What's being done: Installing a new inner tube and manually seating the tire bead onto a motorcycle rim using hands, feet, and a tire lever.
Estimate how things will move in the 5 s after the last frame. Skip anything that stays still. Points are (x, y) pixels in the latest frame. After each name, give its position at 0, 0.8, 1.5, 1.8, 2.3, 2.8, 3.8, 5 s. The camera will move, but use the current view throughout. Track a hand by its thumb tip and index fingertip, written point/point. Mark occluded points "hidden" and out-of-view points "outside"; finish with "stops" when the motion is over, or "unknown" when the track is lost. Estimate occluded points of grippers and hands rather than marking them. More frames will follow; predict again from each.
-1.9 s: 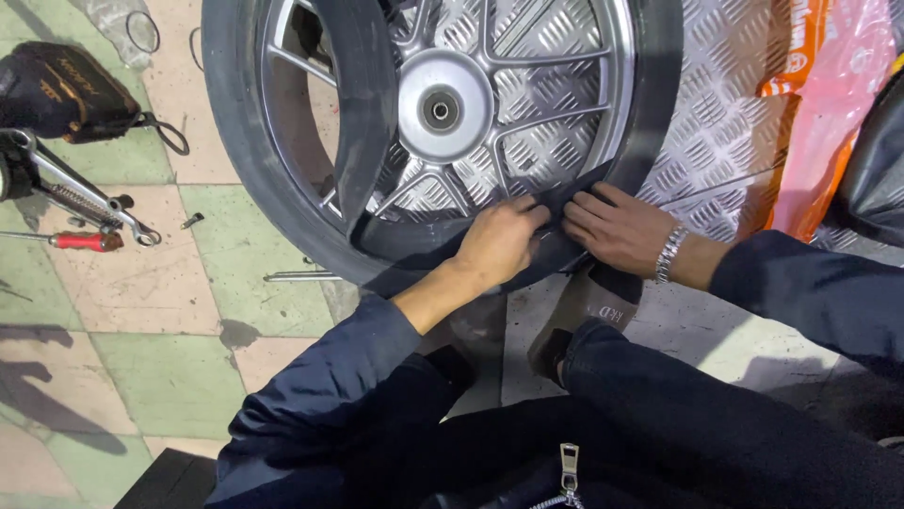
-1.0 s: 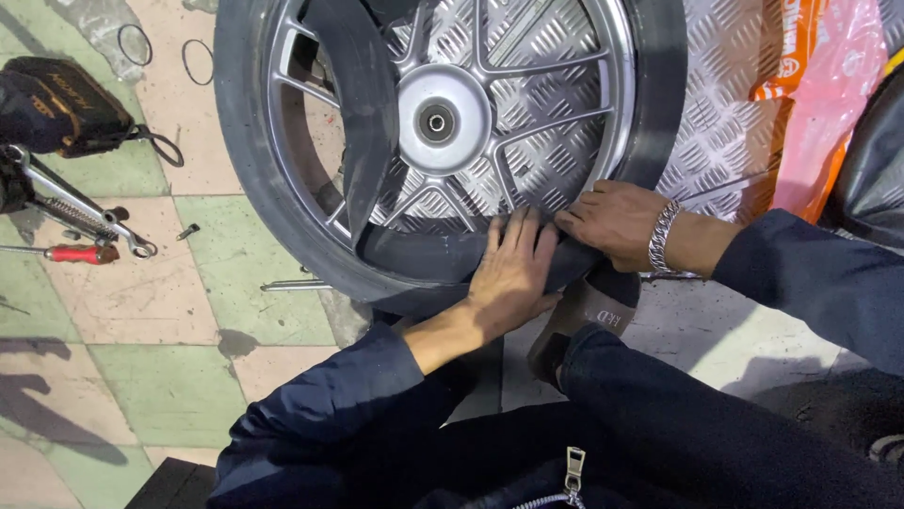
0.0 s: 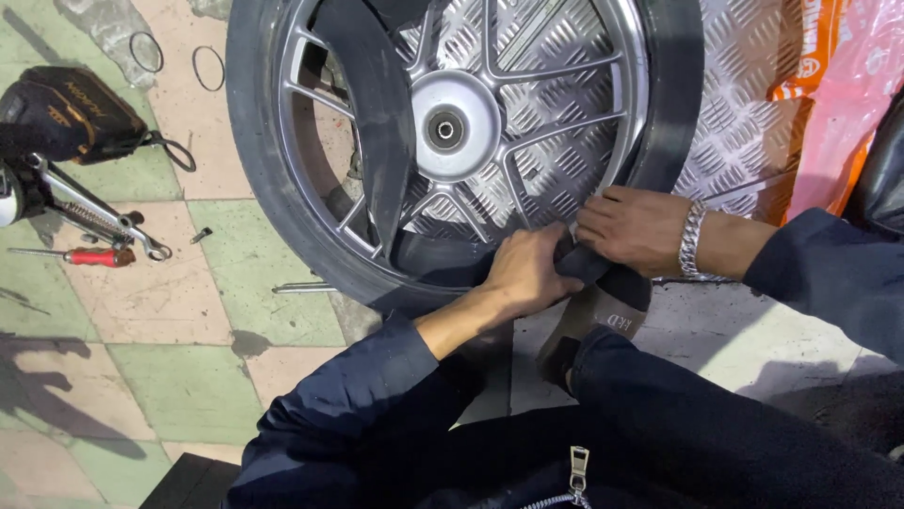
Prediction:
silver motorcycle wheel with black tire: (448, 127) (452, 130) (565, 112) (581, 107) (578, 107) (556, 54) (542, 72) (543, 114)
black rubber inner tube: (386, 134) (395, 138) (444, 61) (453, 105) (458, 100) (462, 130) (453, 186) (584, 263)
left hand: (576, 287)/(563, 252) (576, 277)/(565, 256) (447, 261)/(427, 274) (452, 316)/(485, 291) (404, 171)/(410, 163) (436, 257)/(461, 218) (456, 252)/(452, 247) (457, 272)/(474, 252)
right hand: (591, 243)/(571, 234) (625, 240)/(614, 228) (768, 66)/(769, 66) (627, 93)/(632, 36) (530, 291)/(500, 263) (663, 230)/(618, 220) (469, 211)/(468, 164) (470, 302)/(474, 255)

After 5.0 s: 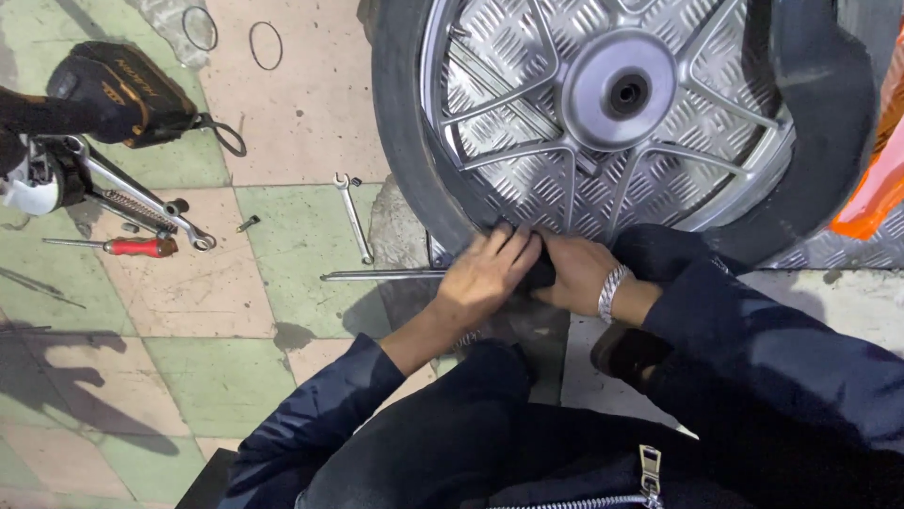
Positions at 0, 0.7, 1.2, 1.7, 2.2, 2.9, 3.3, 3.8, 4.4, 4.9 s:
silver motorcycle wheel with black tire: (624, 93) (626, 92) (629, 89) (624, 98) (614, 104) (618, 107) (605, 126) (603, 127) (634, 93) (630, 95)
black rubber inner tube: (664, 252) (669, 242) (707, 217) (714, 230) (727, 217) (746, 212) (744, 223) (757, 190) (752, 142) (753, 162)
left hand: (523, 262)/(543, 240) (520, 255)/(525, 246) (526, 253)/(528, 248) (500, 251)/(500, 245) (466, 299)/(484, 254) (455, 227)/(463, 223) (426, 283)/(469, 232) (444, 207)/(362, 169) (587, 246)/(588, 221) (626, 240)/(622, 232)
right hand: (534, 294)/(535, 245) (547, 301)/(536, 247) (542, 300)/(543, 261) (538, 310)/(535, 276) (538, 318)/(531, 276) (540, 322)/(531, 268) (532, 329)/(515, 284) (684, 319)/(633, 248) (706, 240)/(629, 205) (674, 293)/(651, 267)

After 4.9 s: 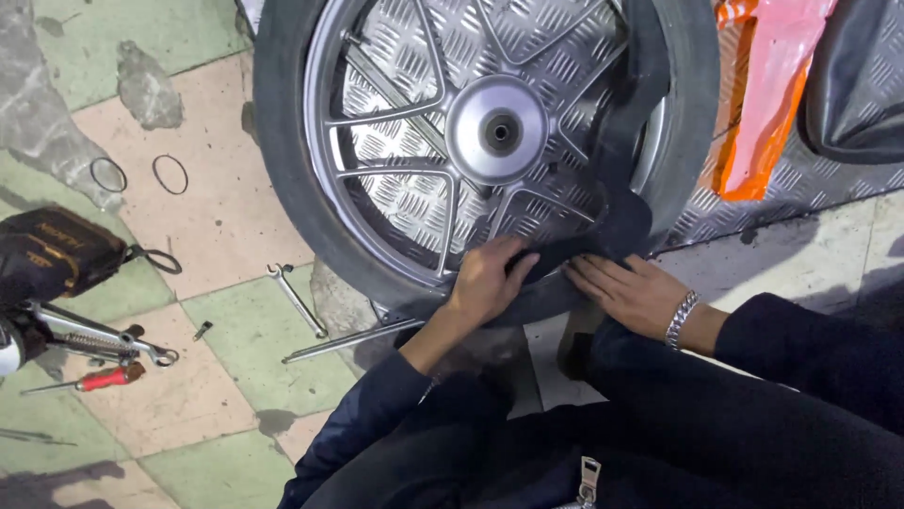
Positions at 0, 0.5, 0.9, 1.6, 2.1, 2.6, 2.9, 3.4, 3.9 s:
silver motorcycle wheel with black tire: (499, 131) (497, 131) (488, 146) (444, 177) (450, 172) (448, 175) (447, 184) stops
black rubber inner tube: (619, 163) (612, 165) (605, 173) (573, 195) (556, 225) (568, 201) (594, 199) (605, 194) (615, 171)
left hand: (534, 257)/(530, 250) (553, 285)/(541, 276) (563, 319)/(529, 316) (487, 329)/(443, 338) (505, 309)/(493, 278) (527, 293)/(528, 309) (544, 309)/(530, 315) (536, 333)/(534, 304) (573, 311)/(565, 260)
right hand: (592, 293)/(565, 275) (589, 289)/(585, 271) (573, 303)/(563, 289) (496, 286)/(494, 253) (549, 334)/(539, 289) (564, 319)/(545, 293) (551, 330)/(517, 283) (565, 329)/(571, 284) (590, 243)/(592, 232)

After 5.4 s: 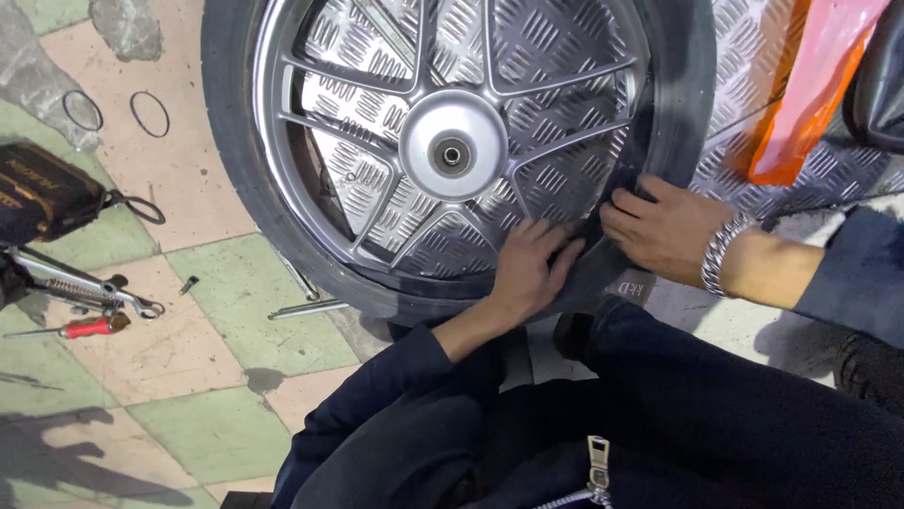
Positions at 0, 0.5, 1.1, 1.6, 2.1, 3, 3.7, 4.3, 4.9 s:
silver motorcycle wheel with black tire: (452, 151) (449, 156) (454, 158) (458, 153) (460, 150) (464, 141) (461, 141) (458, 145) (467, 139)
black rubber inner tube: (626, 177) (634, 172) (583, 257) (573, 259) (527, 277) stops
left hand: (582, 243)/(584, 229) (607, 254)/(618, 235) (623, 192)/(643, 182) (643, 178)/(649, 163) (619, 129)/(647, 59) (627, 70)/(658, 24) (583, 74)/outside (575, 11)/outside outside
right hand: (617, 240)/(603, 222) (611, 245)/(606, 220) (631, 245)/(610, 229) (638, 229)/(624, 221) (630, 228)/(614, 210) (646, 216)/(631, 213) (636, 9)/outside (641, 2)/outside (657, 9)/outside

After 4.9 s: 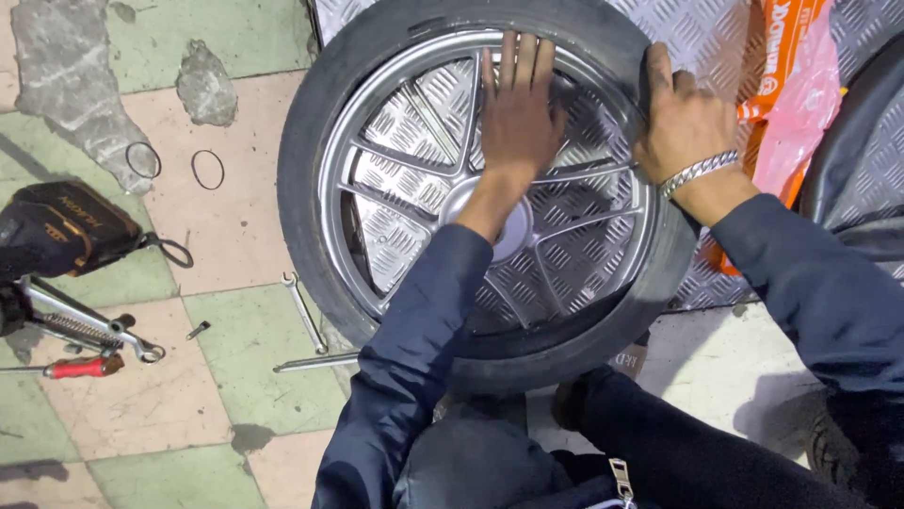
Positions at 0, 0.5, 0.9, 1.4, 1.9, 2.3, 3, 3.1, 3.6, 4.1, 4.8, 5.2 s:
silver motorcycle wheel with black tire: (489, 219) (489, 223) (487, 219) (485, 216) (486, 229) (480, 230) (473, 225) (477, 236) stops
black rubber inner tube: (544, 335) (544, 335) (544, 335) (544, 335) (544, 335) (544, 335) (544, 335) (544, 335) (544, 335) (458, 346) (418, 356) (416, 359)
left hand: (565, 105)/(549, 39) (562, 148)/(573, 88) (577, 124)/(619, 89) (551, 100)/(602, 67) (553, 119)/(557, 48) (591, 200)/(644, 135) (609, 212)/(637, 197) (603, 231)/(645, 205) (596, 277)/(638, 271) (566, 348)/(590, 317) (501, 405)/(515, 368) (502, 394)/(511, 381)
right hand: (645, 139)/(660, 43) (621, 125)/(661, 52) (639, 124)/(664, 62) (641, 127)/(633, 53) (638, 148)/(634, 63) (648, 147)/(637, 68) (635, 155)/(636, 80) (631, 159)/(637, 82) (641, 162)/(636, 84) unknown

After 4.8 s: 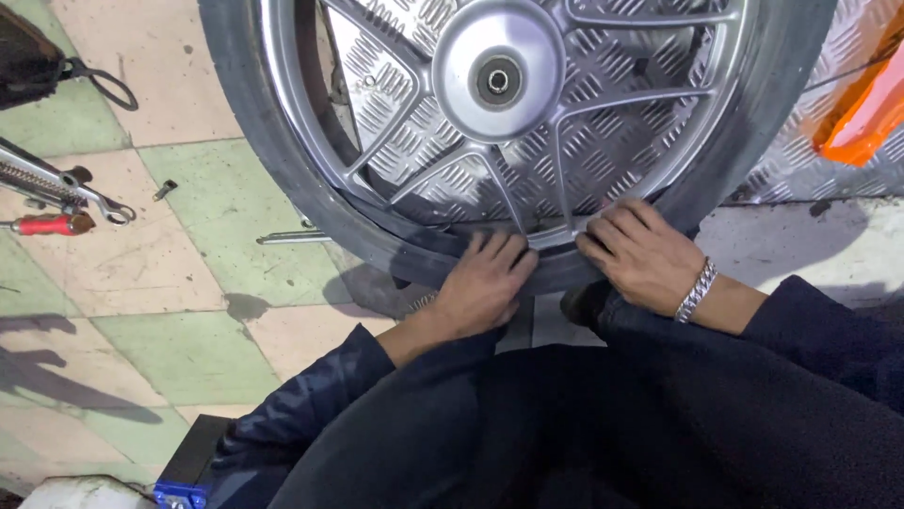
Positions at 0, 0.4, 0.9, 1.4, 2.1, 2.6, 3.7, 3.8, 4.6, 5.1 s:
silver motorcycle wheel with black tire: (497, 78) (504, 86) (534, 109) (531, 115) outside outside (635, 8) (634, 7) (636, 10) (645, 6)
black rubber inner tube: (421, 236) (418, 240) (400, 230) (400, 235) (464, 181) hidden hidden hidden hidden hidden
left hand: (513, 296)/(535, 257) (516, 284)/(527, 271) (535, 319)/(536, 286) (527, 318)/(539, 276) (530, 237)/(559, 206) (532, 245)/(553, 216) (491, 207)/(479, 208) (485, 204)/(480, 204) (455, 225)/(473, 149) (469, 174)/(347, 137)
right hand: (591, 254)/(575, 233) (611, 264)/(587, 245) (615, 294)/(636, 267) (664, 281)/(659, 270) (798, 162)/(777, 131) (606, 260)/(599, 211) (593, 265)/(607, 238) (592, 262)/(607, 237) (596, 266)/(607, 233) (519, 230)/(505, 197)

